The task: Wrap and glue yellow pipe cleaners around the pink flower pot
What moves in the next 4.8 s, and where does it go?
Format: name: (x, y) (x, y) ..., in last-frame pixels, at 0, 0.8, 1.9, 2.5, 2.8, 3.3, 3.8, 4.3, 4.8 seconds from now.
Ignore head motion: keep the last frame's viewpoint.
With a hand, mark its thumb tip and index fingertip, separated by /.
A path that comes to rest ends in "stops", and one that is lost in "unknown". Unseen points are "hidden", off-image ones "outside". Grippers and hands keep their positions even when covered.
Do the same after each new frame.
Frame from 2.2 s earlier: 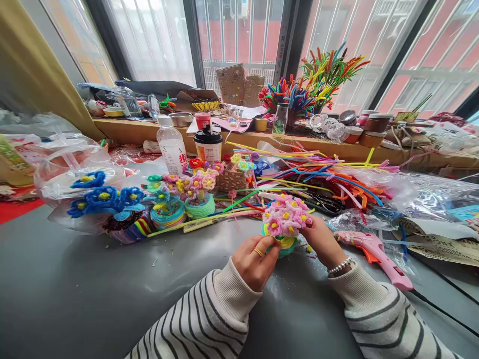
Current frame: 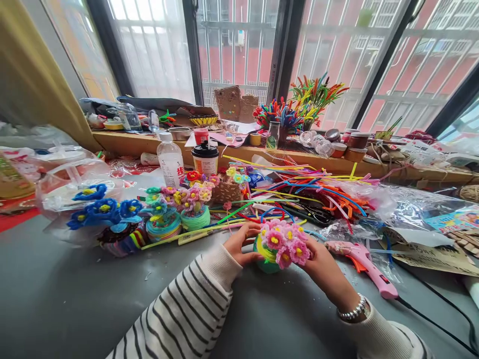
pink flower pot: (278, 247) (270, 240) (270, 237) (275, 241) (276, 239) (275, 239) (273, 233) stops
pink hot glue gun: (360, 259) (360, 259) (360, 259) (360, 259) (360, 259) (358, 254) (379, 245) (331, 236) (325, 233)
left hand: (261, 263)/(260, 232) (270, 244)/(264, 210) (265, 241)/(250, 222) (266, 258)/(268, 252) (265, 255)/(268, 251) (264, 250)/(267, 247) (264, 240)/(265, 236) stops
right hand: (287, 254)/(281, 241) (277, 253)/(274, 251) (279, 249)/(277, 252) (280, 255)/(278, 254) (288, 260)/(288, 253) (354, 261)/(368, 270) (368, 253)/(384, 250) (324, 250)/(339, 237) (318, 247)/(335, 235)

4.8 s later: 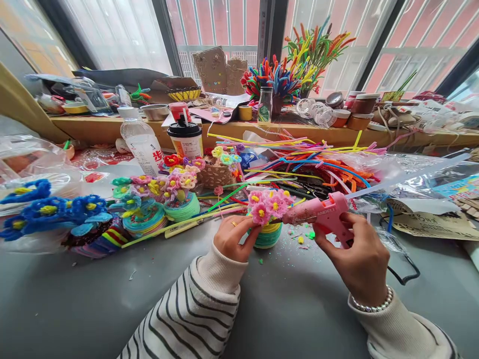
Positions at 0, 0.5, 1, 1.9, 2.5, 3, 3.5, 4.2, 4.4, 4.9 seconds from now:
right hand: (318, 229)/(337, 216) (314, 231)/(330, 218) (316, 230)/(330, 218) (321, 230)/(332, 219) (326, 231)/(337, 219) (329, 230)/(341, 218) (330, 230)/(341, 218) (327, 234)/(336, 221) stops

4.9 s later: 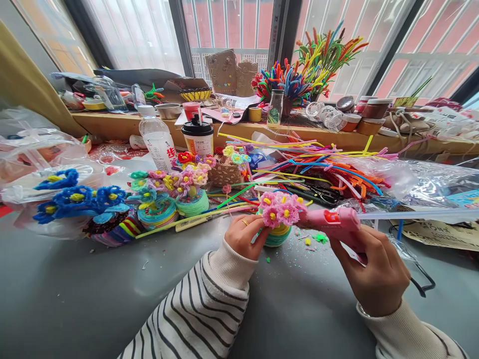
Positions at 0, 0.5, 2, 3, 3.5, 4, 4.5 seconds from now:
pink flower pot: (279, 217) (278, 217) (282, 220) (285, 220) (282, 221) (279, 217) (273, 209)
pink hot glue gun: (335, 222) (346, 222) (370, 246) stops
left hand: (269, 227)/(269, 223) (268, 227)/(268, 222) (270, 234)/(273, 227) (275, 226)/(285, 204) (262, 245)/(271, 236) (274, 225)/(272, 197) (267, 212)/(251, 183)
right hand: (335, 237)/(347, 223) (343, 236)/(362, 221) (282, 242)/(289, 248) (296, 228)/(296, 231) (296, 227)/(297, 229) (292, 222)/(293, 228) (284, 212)/(286, 214)

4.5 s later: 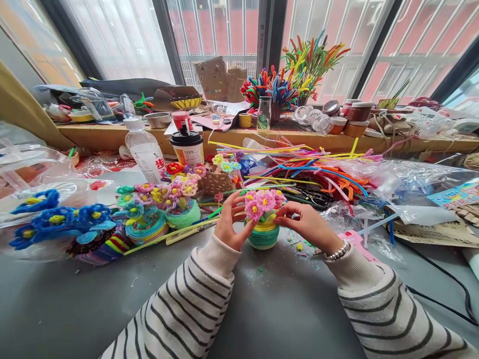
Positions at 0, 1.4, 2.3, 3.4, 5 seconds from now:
left hand: (257, 220)/(241, 192) (264, 238)/(261, 214) (263, 236)/(261, 214) (263, 240)/(263, 217) (265, 240)/(255, 218)
right hand: (274, 220)/(277, 221) (272, 216)/(270, 217) (272, 216)/(275, 215) (271, 224)/(270, 224) (263, 220)/(260, 210)

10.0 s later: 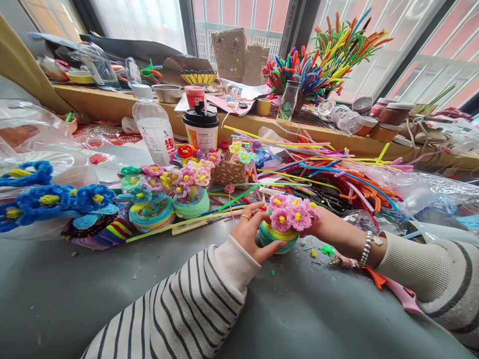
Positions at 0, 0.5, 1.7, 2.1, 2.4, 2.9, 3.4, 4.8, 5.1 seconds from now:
pink flower pot: (285, 222) (284, 223) (275, 229) (273, 231) (278, 237) (277, 232) stops
yellow pipe cleaner: (275, 143) (275, 143) (275, 143) (275, 143) (275, 143) (275, 143) (275, 143) (274, 78) (304, 62)
left hand: (284, 245)/(274, 220) (279, 246)/(273, 217) (270, 256)/(266, 204) (271, 261)/(273, 219) (277, 274)/(285, 227) (272, 265)/(278, 217) (245, 236)/(255, 218) (202, 74)/(199, 85) (205, 67)/(198, 77)
right hand: (286, 230)/(277, 209) (301, 221)/(297, 217) (304, 270)/(298, 242) (327, 267)/(317, 248) (330, 204)/(325, 202) (294, 138)/(294, 132) (262, 142)/(263, 134) unknown

